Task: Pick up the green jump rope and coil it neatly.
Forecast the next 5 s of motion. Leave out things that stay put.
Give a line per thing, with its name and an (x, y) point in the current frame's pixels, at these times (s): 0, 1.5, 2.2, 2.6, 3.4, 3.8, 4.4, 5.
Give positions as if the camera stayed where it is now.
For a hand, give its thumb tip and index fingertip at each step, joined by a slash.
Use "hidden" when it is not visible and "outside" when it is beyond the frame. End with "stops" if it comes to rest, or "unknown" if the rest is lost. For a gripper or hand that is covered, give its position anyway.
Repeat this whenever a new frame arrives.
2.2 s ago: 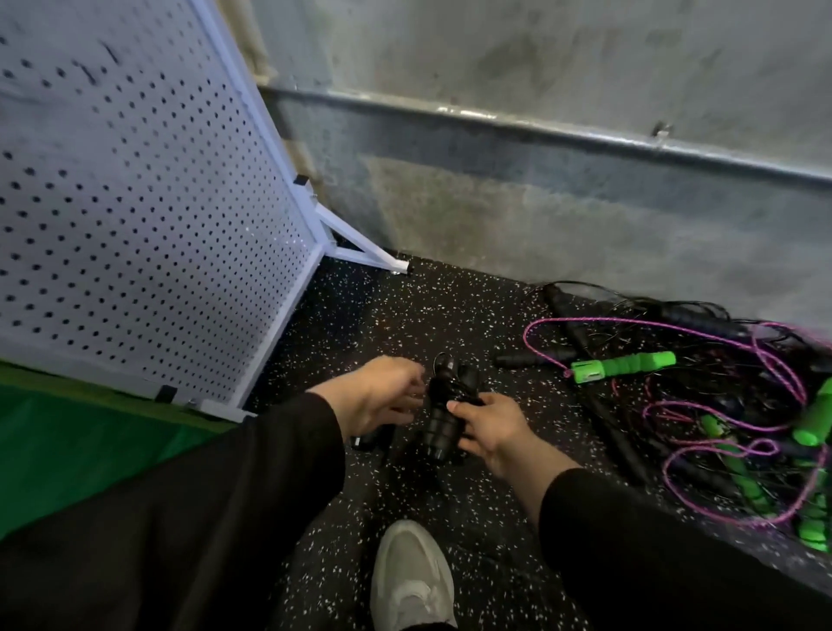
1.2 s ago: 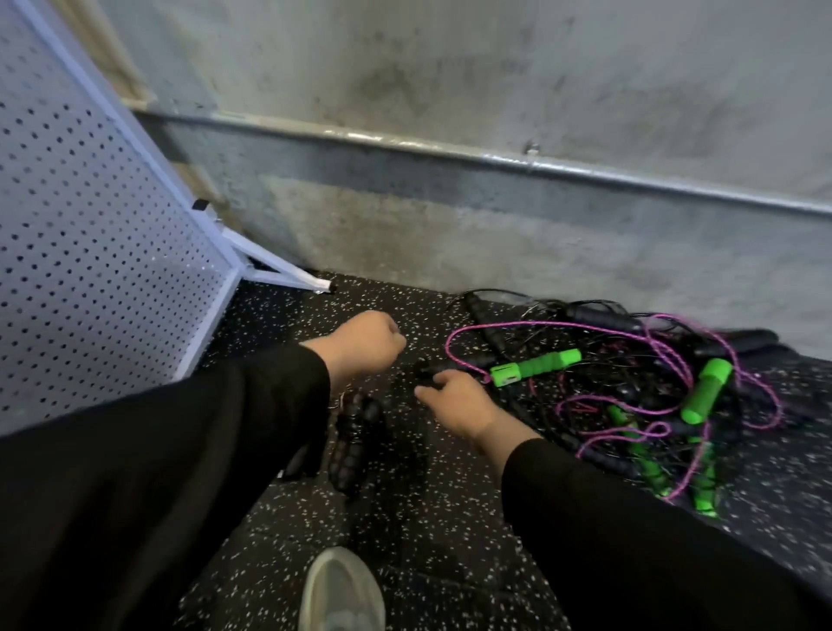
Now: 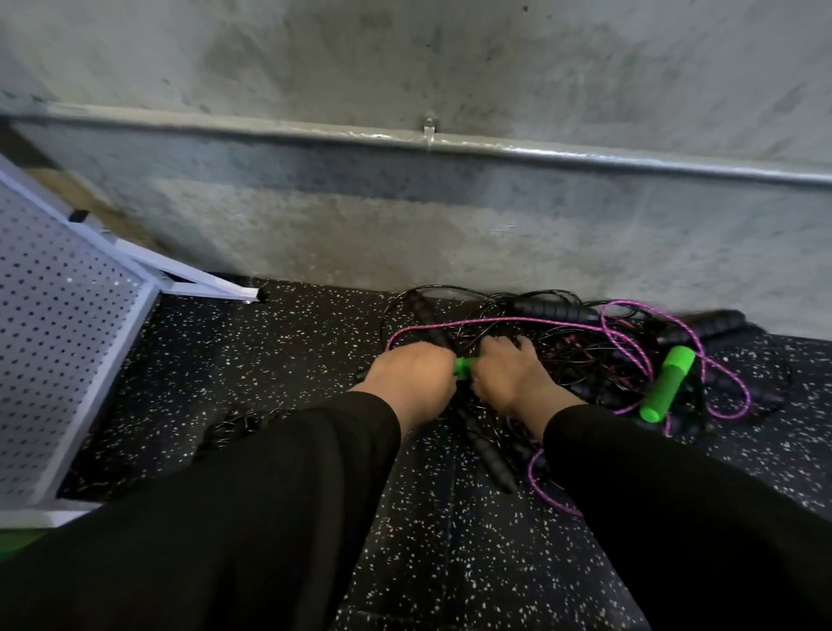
green-handled jump rope with pink cord: (546, 351) (753, 208) (735, 190) (650, 243) (744, 197) (627, 249) (675, 204) (653, 241)
left hand: (446, 370)/(443, 366) outside outside unknown

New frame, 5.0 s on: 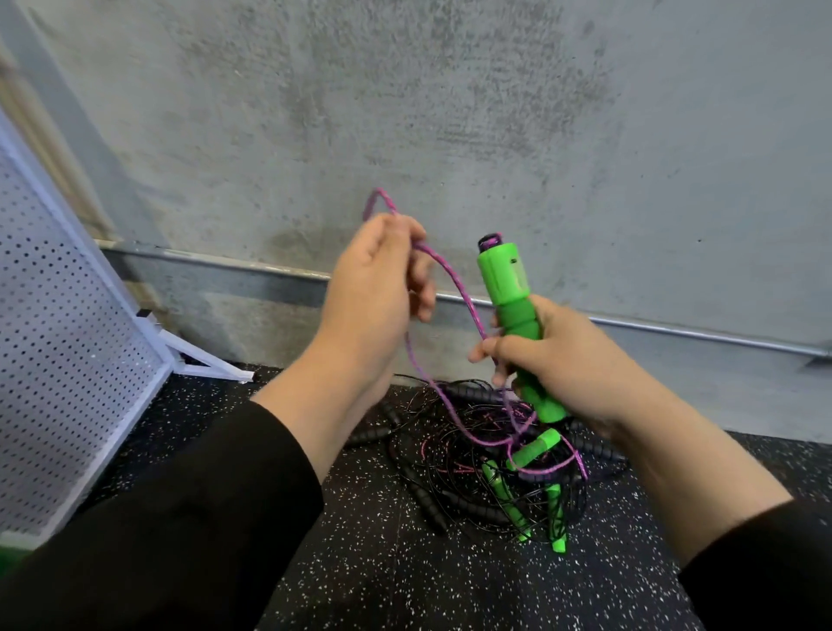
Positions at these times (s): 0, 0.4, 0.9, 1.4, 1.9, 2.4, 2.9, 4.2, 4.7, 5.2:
green-handled jump rope with pink cord: (504, 345) (525, 318) (484, 349) (518, 326) (477, 352) (520, 329) (495, 329) (513, 349) (469, 345) (455, 331)
left hand: (404, 227)/(425, 245) (486, 369)/(501, 365) (387, 220)/(405, 250) (495, 366)/(502, 382) (402, 239)/(424, 250) (456, 304)/(467, 334) (450, 340)/(461, 355) (484, 336)/(482, 335) (442, 291)/(442, 308) (385, 250)/(401, 285)
right hand: (482, 351)/(493, 330) (493, 292)/(505, 270) (480, 366)/(487, 348) (488, 290)/(501, 266) (485, 347)/(482, 330) (500, 279)/(518, 268) (476, 296)/(489, 273) (525, 260)/(534, 259) (468, 322)/(459, 328) (442, 340)/(432, 326)

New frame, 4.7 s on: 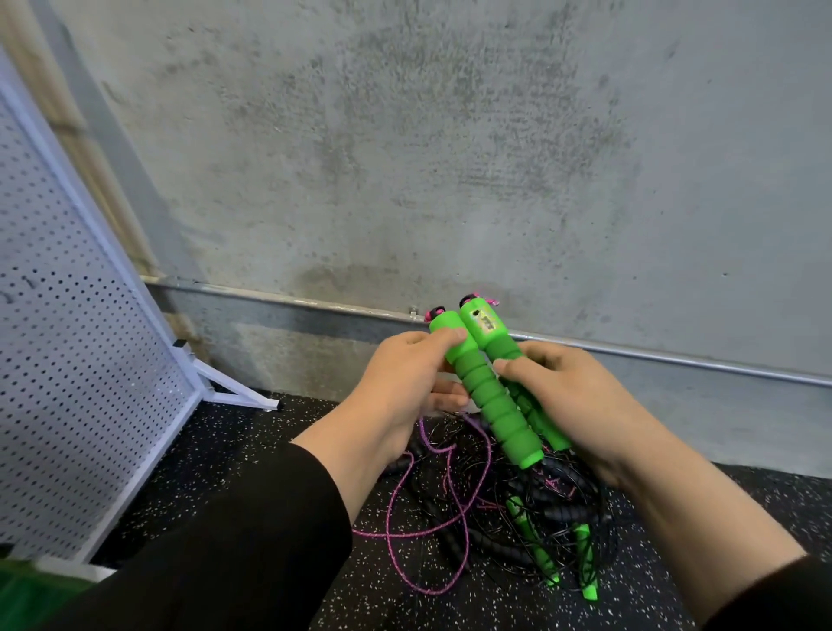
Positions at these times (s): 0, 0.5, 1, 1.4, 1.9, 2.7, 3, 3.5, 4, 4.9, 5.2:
green-handled jump rope with pink cord: (494, 384) (481, 371) (503, 352) (504, 341) (450, 356) (484, 345) (477, 337) (455, 336) (486, 334) (480, 330) (482, 319)
left hand: (468, 331)/(467, 346) (412, 292)/(427, 324) (444, 302)/(457, 328) (470, 359)/(483, 373) (464, 337)/(457, 358) (477, 335)/(467, 360) (476, 316)/(476, 364) (454, 316)/(450, 340) (473, 330)/(465, 346) (461, 331)/(465, 348) (473, 344)/(483, 357)
right hand: (493, 361)/(485, 367) (469, 382)/(459, 367) (517, 360)/(479, 349) (502, 368)/(503, 349) (448, 403)/(453, 341) (492, 380)/(490, 350) (497, 383)/(489, 320) (484, 334)/(489, 328) (484, 373)/(507, 352) (505, 337)/(492, 337) (494, 346)/(504, 331)

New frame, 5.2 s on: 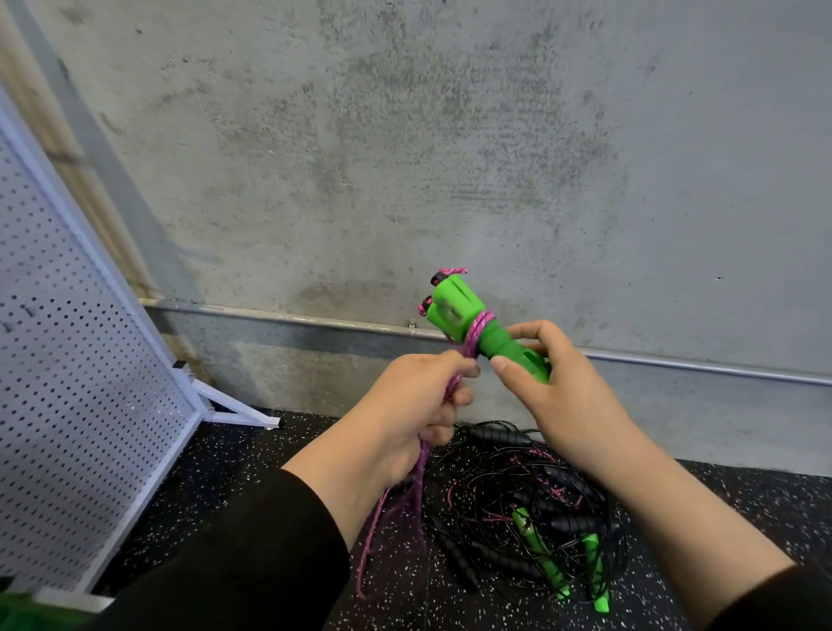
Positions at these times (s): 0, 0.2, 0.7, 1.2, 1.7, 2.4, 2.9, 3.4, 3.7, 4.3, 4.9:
green-handled jump rope with pink cord: (478, 333) (469, 347) (462, 337) (469, 329) (452, 349) (484, 323) (463, 340) (485, 352) (492, 350) (475, 344) (448, 354)
left hand: (470, 358)/(480, 371) (474, 332)/(474, 368) (459, 336)/(449, 356) (464, 331)/(475, 360) (458, 339)/(446, 362) (461, 337)/(470, 358) (451, 315)/(452, 353) (471, 326)/(458, 352) (477, 331)/(468, 357) (468, 350)/(461, 374) (459, 330)/(451, 364)
right hand: (491, 359)/(500, 344) (475, 390)/(481, 355) (513, 338)/(462, 372) (489, 368)/(491, 333) (480, 344)/(484, 344) (510, 342)/(501, 330) (469, 392)/(482, 342) (493, 355)/(471, 368) (483, 371)/(483, 361) (485, 381)/(480, 316) (456, 400)/(458, 322)

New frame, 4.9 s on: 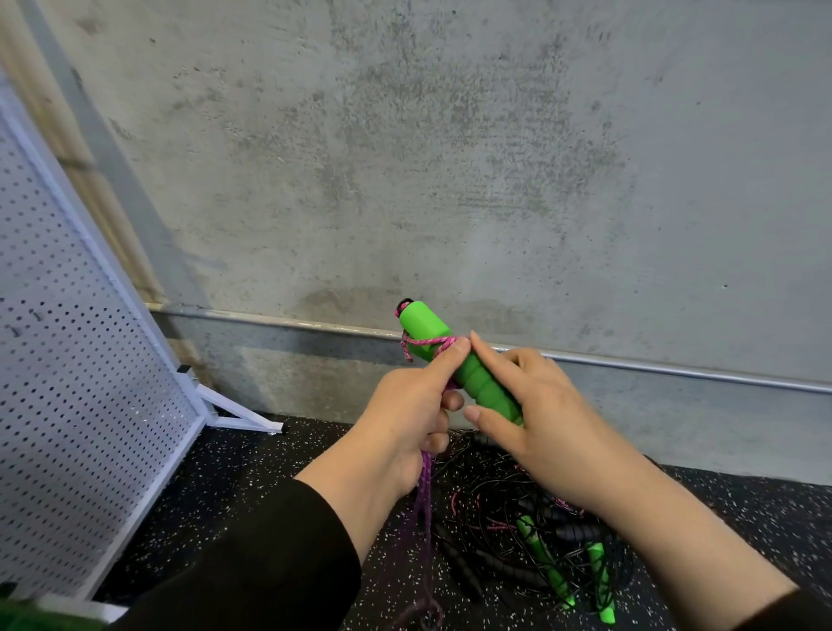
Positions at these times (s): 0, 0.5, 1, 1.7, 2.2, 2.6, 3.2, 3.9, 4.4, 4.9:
green-handled jump rope with pink cord: (458, 362) (476, 344) (493, 334) (467, 351) (483, 333) (485, 325) (456, 347) (463, 339) (463, 345) (472, 326)
left hand: (468, 337)/(460, 372) (464, 332)/(464, 360) (454, 321)/(466, 365) (458, 331)/(443, 357) (467, 333)/(459, 356) (482, 374)/(486, 377) (460, 325)/(453, 369) (473, 325)/(487, 372) (471, 344)/(471, 370) (475, 346)/(472, 363)
right hand: (465, 408)/(468, 329) (530, 339)/(467, 366) (540, 352)/(507, 338) (484, 369)/(501, 329) (530, 342)/(486, 349) (502, 374)/(496, 326) (491, 351)/(488, 340) (500, 366)/(499, 329) (541, 332)/(483, 368) (518, 349)/(499, 349)

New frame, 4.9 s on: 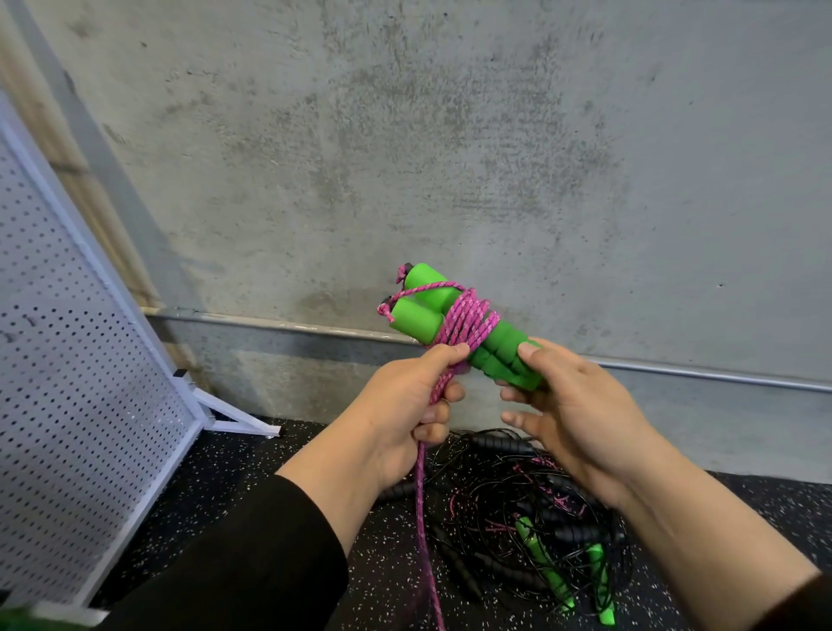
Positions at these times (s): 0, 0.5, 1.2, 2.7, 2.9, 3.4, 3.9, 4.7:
green-handled jump rope with pink cord: (465, 328) (447, 348) (456, 336) (482, 362) (487, 369) (487, 360) (490, 359) (494, 377)
left hand: (469, 348)/(467, 366) (464, 338)/(457, 369) (472, 333)/(455, 363) (485, 350)/(473, 374) (490, 356)/(478, 380) (488, 351)/(477, 378) (484, 356)/(477, 383) (470, 395)/(479, 391)
right hand: (512, 351)/(493, 351) (469, 393)/(489, 334) (500, 359)/(477, 340) (513, 345)/(495, 370) (499, 365)/(474, 377) (502, 349)/(495, 347) (490, 353)/(487, 329) (477, 374)/(487, 341)

